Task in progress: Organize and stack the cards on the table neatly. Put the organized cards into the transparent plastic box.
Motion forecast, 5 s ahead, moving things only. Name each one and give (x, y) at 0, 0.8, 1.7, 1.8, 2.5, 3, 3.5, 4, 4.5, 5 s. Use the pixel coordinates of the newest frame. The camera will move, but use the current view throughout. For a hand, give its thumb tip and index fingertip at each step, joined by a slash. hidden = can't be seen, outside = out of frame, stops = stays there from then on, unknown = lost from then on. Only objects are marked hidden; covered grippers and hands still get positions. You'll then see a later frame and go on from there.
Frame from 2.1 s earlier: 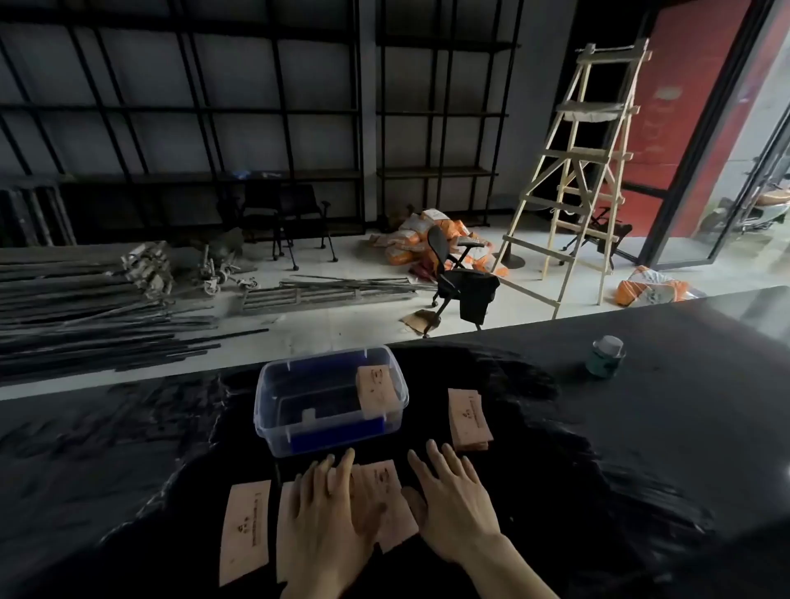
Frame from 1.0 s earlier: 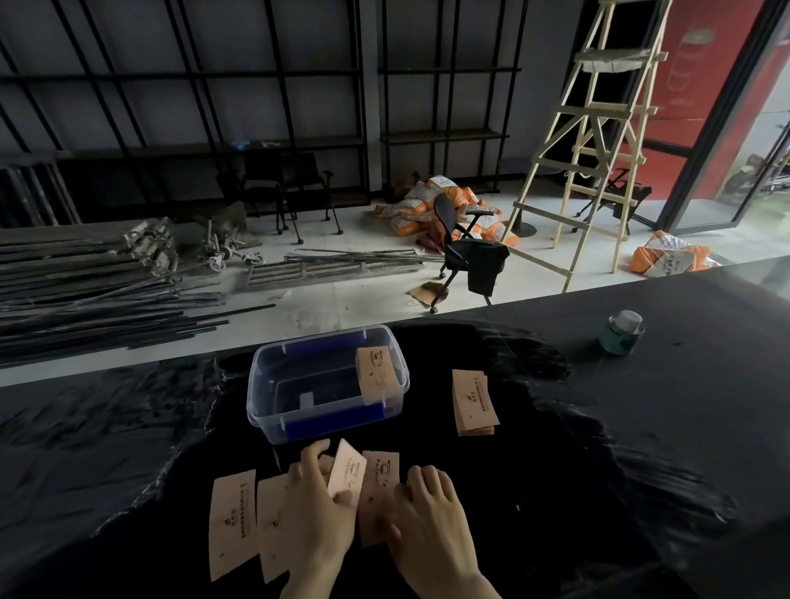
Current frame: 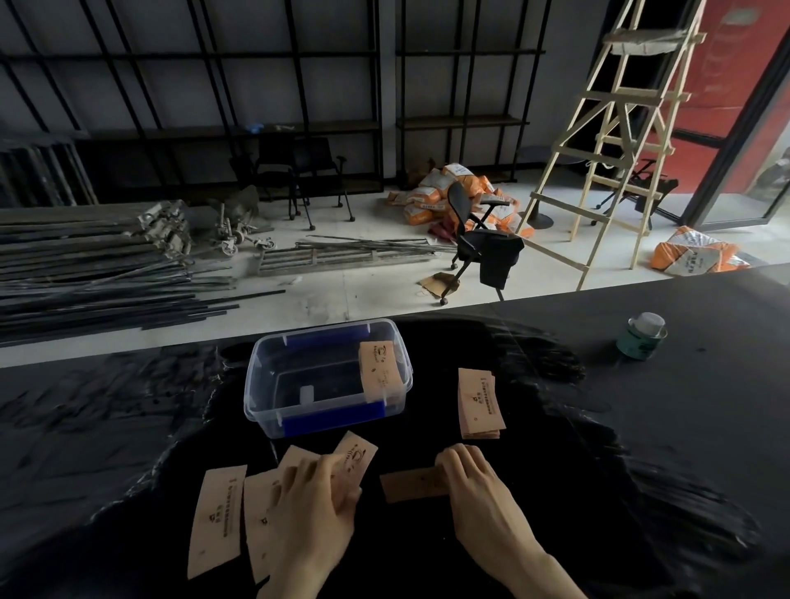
brown printed card: (216, 519) (216, 519) (216, 519) (216, 519) (216, 519) (227, 483) (323, 466) hidden hidden hidden
brown printed card: (262, 522) (262, 522) (250, 520) (249, 520) (318, 480) (312, 488) hidden hidden hidden hidden
brown printed card: (295, 467) (295, 467) (267, 481) (276, 477) hidden hidden hidden hidden hidden hidden
brown printed card: (415, 484) (392, 487) hidden hidden hidden hidden hidden hidden hidden hidden
brown printed card: (349, 467) (381, 463) hidden hidden hidden hidden hidden hidden hidden hidden
left hand: (362, 485)/(344, 445) (374, 476)/(404, 453) (317, 480)/(328, 439) (329, 469)/(338, 438) (292, 491)/(319, 447) (250, 502)/(226, 466) (317, 459)/(326, 435) (375, 426)/(369, 414) (474, 383)/(453, 379) (476, 399)/(455, 399)
right hand: (433, 498)/(431, 472) (408, 486)/(401, 423) (352, 514)/(346, 445) (349, 506)/(342, 434) (353, 481)/(344, 426) (343, 487)/(333, 459) (335, 502)/(334, 439) (396, 450)/(410, 428) (488, 385)/(491, 381) (486, 397)/(492, 389)

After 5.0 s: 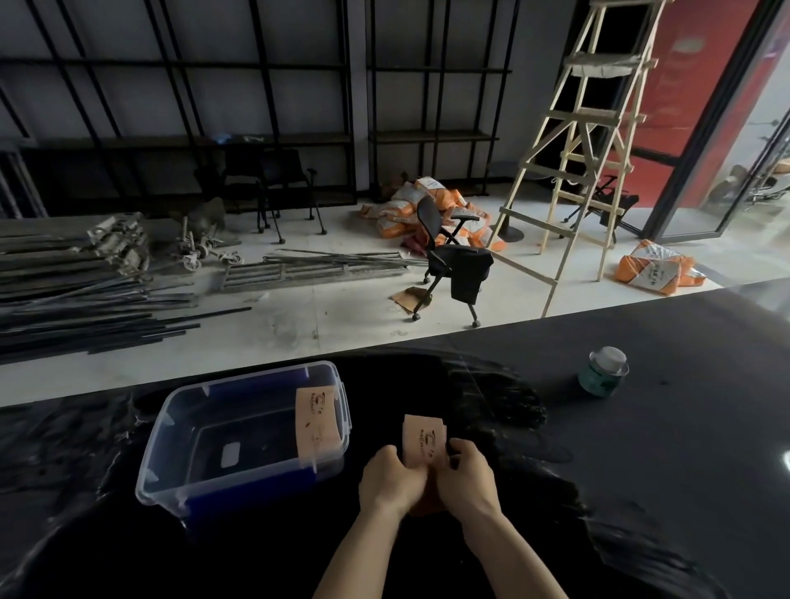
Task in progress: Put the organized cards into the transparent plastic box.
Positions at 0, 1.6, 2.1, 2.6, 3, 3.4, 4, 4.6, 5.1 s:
stack of brown cards: (426, 457) hidden hidden (241, 564) (235, 571) (242, 566) (241, 575) (248, 563) (227, 543)

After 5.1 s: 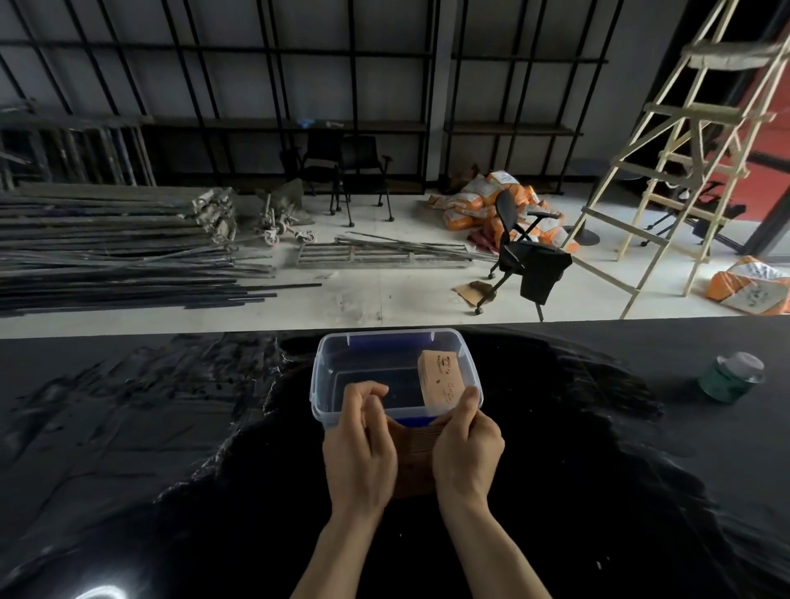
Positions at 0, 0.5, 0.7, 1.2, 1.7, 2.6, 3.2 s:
clear plastic box with blue latches: (395, 380) (395, 380) (395, 380) (395, 376) (400, 405) (391, 424) (391, 424)
stack of brown cards: (415, 455) (434, 425) (399, 383) (357, 374) (348, 381) (395, 403) (408, 427)
left hand: (372, 392)/(387, 391) (439, 438)/(429, 393) (398, 399)/(385, 372) (353, 367)/(349, 362) (345, 367)/(336, 367) (397, 397)/(373, 394) (418, 399)/(383, 403)
right hand: (480, 385)/(439, 418) (453, 322)/(447, 349) (412, 387)/(415, 369) (409, 368)/(405, 370) (383, 495)/(390, 455) (502, 428)/(515, 392) (496, 428)/(514, 398)

